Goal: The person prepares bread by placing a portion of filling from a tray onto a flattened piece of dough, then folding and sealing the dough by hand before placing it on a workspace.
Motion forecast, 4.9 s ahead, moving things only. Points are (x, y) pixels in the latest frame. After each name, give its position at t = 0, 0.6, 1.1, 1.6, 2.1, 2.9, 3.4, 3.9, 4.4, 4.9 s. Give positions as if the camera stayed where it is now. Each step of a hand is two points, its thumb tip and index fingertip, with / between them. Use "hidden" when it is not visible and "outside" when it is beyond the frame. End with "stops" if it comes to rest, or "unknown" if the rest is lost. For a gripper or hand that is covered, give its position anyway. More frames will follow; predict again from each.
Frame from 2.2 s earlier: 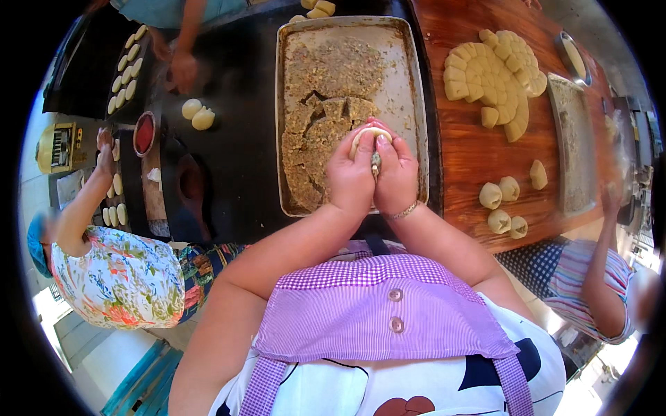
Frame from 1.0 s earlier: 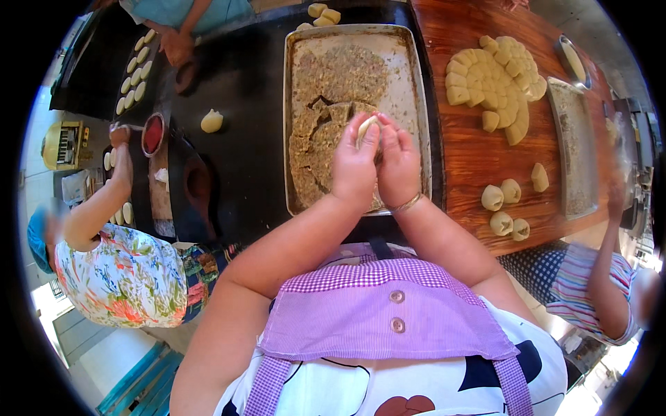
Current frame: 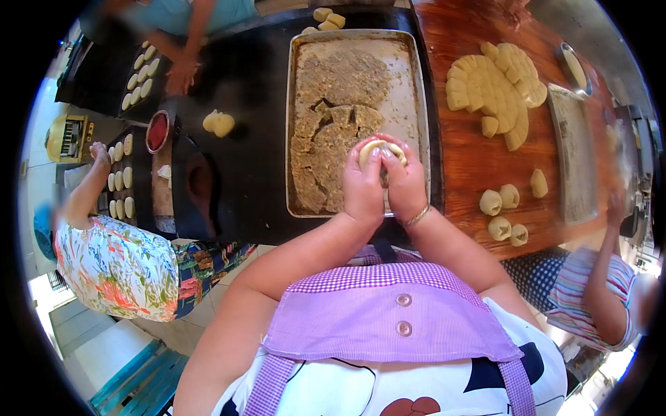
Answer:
filled dough bun: (382, 156) (380, 161) (380, 151) (386, 159) (391, 176) (360, 183) (334, 180) (240, 112) (248, 111) (248, 111)
left hand: (376, 152)/(374, 138) (371, 153)/(372, 139) (375, 142)/(379, 130) (392, 144)/(397, 129) (409, 175)/(400, 145) (356, 160)/(360, 155) (316, 166)/(322, 155) (226, 104)/(230, 99) (420, 206)/(434, 180) (476, 237)/(499, 215)
right hand: (385, 151)/(384, 136) (388, 153)/(379, 136) (389, 151)/(388, 130) (403, 134)/(392, 133) (405, 137)/(377, 139) (371, 143)/(353, 137) (333, 147)/(322, 138) (395, 184)/(395, 175) (486, 250)/(519, 246) (501, 240)/(523, 220)

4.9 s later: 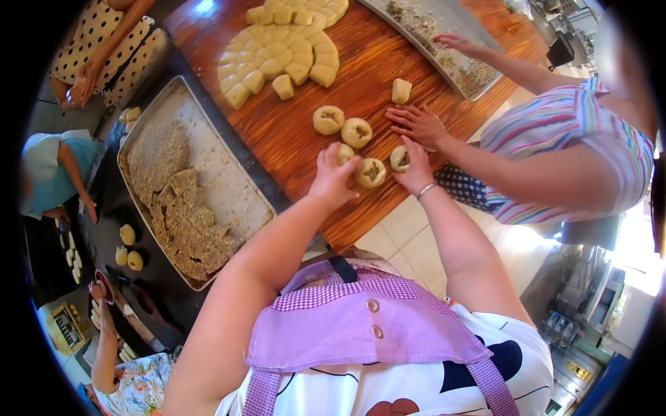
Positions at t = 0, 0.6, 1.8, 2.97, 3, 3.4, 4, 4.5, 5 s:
open filled dough bun: (343, 155) (324, 175) (149, 283) stops
open filled dough bun: (370, 173) (346, 196) (150, 260) stops
open filled dough bun: (401, 158) (369, 181) (143, 237) stops
open filled dough bun: (357, 132) (357, 132) (357, 132) (343, 161) (330, 167) (145, 217) (135, 219) stops
open filled dough bun: (329, 120) (329, 120) (329, 120) (269, 173) (252, 188) (168, 289) stops
piece of dough: (283, 87) (283, 87) (283, 87) (283, 87) (283, 87) (283, 87) (283, 87) (290, 79) (328, 175)
left hand: (354, 196)/(359, 159) (346, 212)/(341, 178) (159, 283)/(143, 280) (284, 182)/(267, 163) (269, 192)/(252, 175) (170, 287)/(159, 284) (182, 291)/(174, 283) (212, 259)/(209, 248) (221, 244)/(220, 239)
right hand: (395, 173)/(403, 137) (366, 198)/(372, 163) (184, 232)/(167, 215) (328, 175)/(345, 148) (318, 179)/(333, 150) (148, 234)/(138, 206) (199, 178)/(192, 160) (292, 88)/(288, 81) (329, 184)/(330, 157)

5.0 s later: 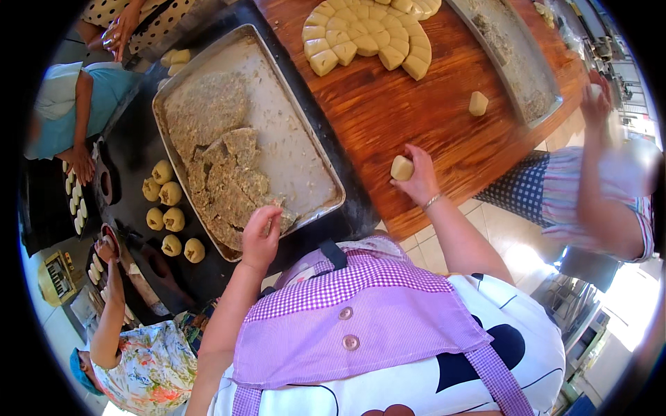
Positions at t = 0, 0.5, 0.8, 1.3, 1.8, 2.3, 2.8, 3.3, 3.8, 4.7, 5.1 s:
piece of dough: (402, 167) (400, 171) (392, 175) (406, 169) (397, 171) (288, 220) (228, 258) (222, 260) (231, 248) (250, 221) (249, 219)
chunk of brown filling: hidden hidden hidden hidden hidden hidden (257, 133) (277, 150) (290, 153) (252, 214) (261, 211)
left hand: (278, 218)/(279, 212) (277, 226)/(278, 220) (274, 223)/(275, 216) (273, 231)/(275, 222) (281, 232)/(282, 219) (264, 197)/(298, 194) (205, 244)/(235, 227) (202, 250)/(228, 232) (212, 235)/(242, 220) (240, 195)/(258, 182) (247, 198)/(258, 180)
right hand: (396, 175)/(405, 150) (391, 150)/(404, 123) (376, 145)/(388, 120) (369, 170)/(378, 139) (400, 165)/(421, 143) (308, 219)/(304, 192) (263, 129)/(259, 113) (289, 147)/(283, 134) (298, 171)/(289, 137) (254, 245)/(229, 173) (259, 216)/(262, 157)

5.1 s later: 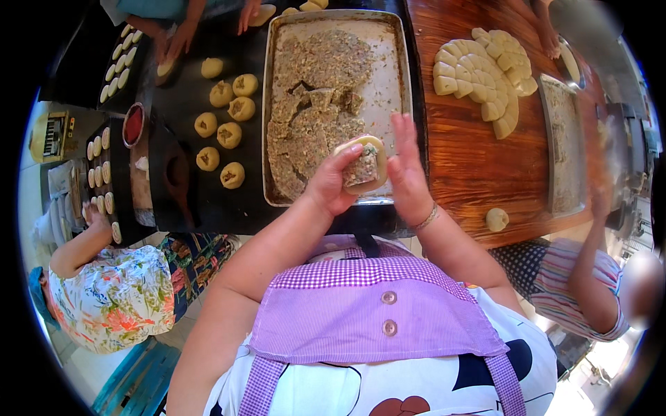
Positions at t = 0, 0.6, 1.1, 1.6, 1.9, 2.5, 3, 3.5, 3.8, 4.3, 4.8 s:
piece of dough: (362, 164) (368, 161) (372, 151) (362, 139) (364, 150) (374, 154) (373, 134) (374, 124) (365, 144) (350, 136) (373, 148)
chunk of brown filling: (361, 166) (366, 159) (371, 154) (366, 133) (369, 157) (366, 153) (373, 140) (374, 125) (365, 129) (348, 136) hidden
left hand: (359, 146)/(372, 139) (375, 153)/(373, 142) (352, 129)/(367, 125) (347, 123)/(358, 112) (362, 137)/(364, 120) (348, 132)/(360, 122) (366, 120)/(369, 107) (351, 105)/(344, 89) (359, 136)/(364, 127) (323, 122)/(341, 116) (355, 125)/(361, 121)
right hand: (374, 167)/(394, 122) (384, 146)/(374, 139) (387, 132)/(378, 126) (389, 127)/(372, 119) (377, 134)/(368, 119) (379, 137)/(380, 120) (388, 128)/(384, 113) (392, 107)/(383, 99) (365, 136)/(366, 126) (362, 144)/(359, 122) (371, 145)/(363, 132)

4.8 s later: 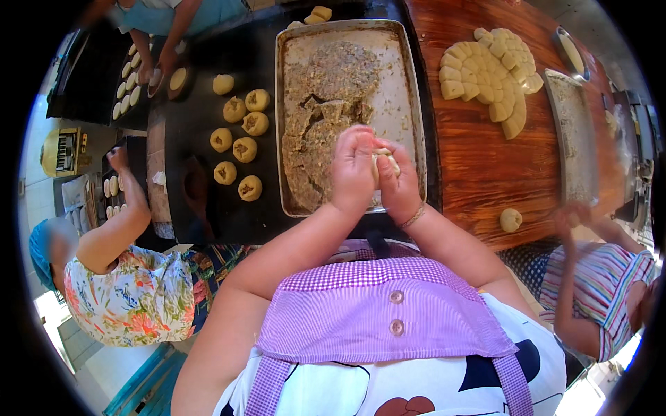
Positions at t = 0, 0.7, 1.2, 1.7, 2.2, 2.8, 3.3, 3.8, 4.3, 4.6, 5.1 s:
piece of dough: (383, 164) (379, 190) (366, 185) (343, 198) (281, 189) (186, 143) stops
piece of dough: hidden hidden hidden hidden hidden hidden (444, 92) (456, 163) (458, 181) (447, 185) (448, 179)
left hand: (365, 139)/(371, 134) (398, 196)/(393, 171) (378, 194)/(362, 154) (345, 200)/(339, 172) (261, 180)/(273, 175) (194, 140)/(183, 134) (281, 199)/(277, 185) (335, 198)/(339, 188) (341, 201)/(346, 193) (340, 193)/(344, 186) (356, 201)/(361, 194)
right hand: (381, 159)/(374, 145) (395, 160)/(365, 160) (383, 152)/(350, 165) (349, 152)/(321, 171) (312, 174)/(307, 171) (448, 121)/(458, 117) (435, 93)/(452, 92) (447, 174)/(466, 153) (454, 166)/(472, 146) (440, 158)/(454, 139) (444, 167)/(461, 151)

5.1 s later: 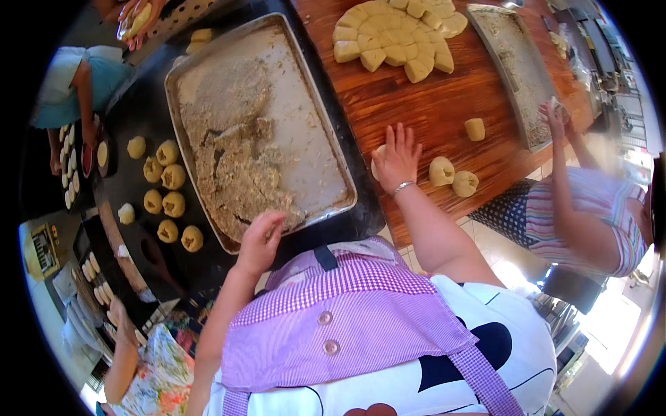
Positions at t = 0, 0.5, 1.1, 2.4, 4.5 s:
piece of dough: (383, 162) (394, 160) (267, 214) (251, 229) hidden
chunk of brown filling: hidden hidden (265, 127) (271, 132) (291, 150)
left hand: (281, 225)/(283, 216) (313, 211)/(315, 199) (224, 201)/(263, 186) (225, 221)/(247, 207) unknown
right hand: (375, 151)/(389, 127) (401, 164)/(415, 156) (287, 140)/(288, 112) (257, 131)/(273, 120) (314, 136)/(277, 118)

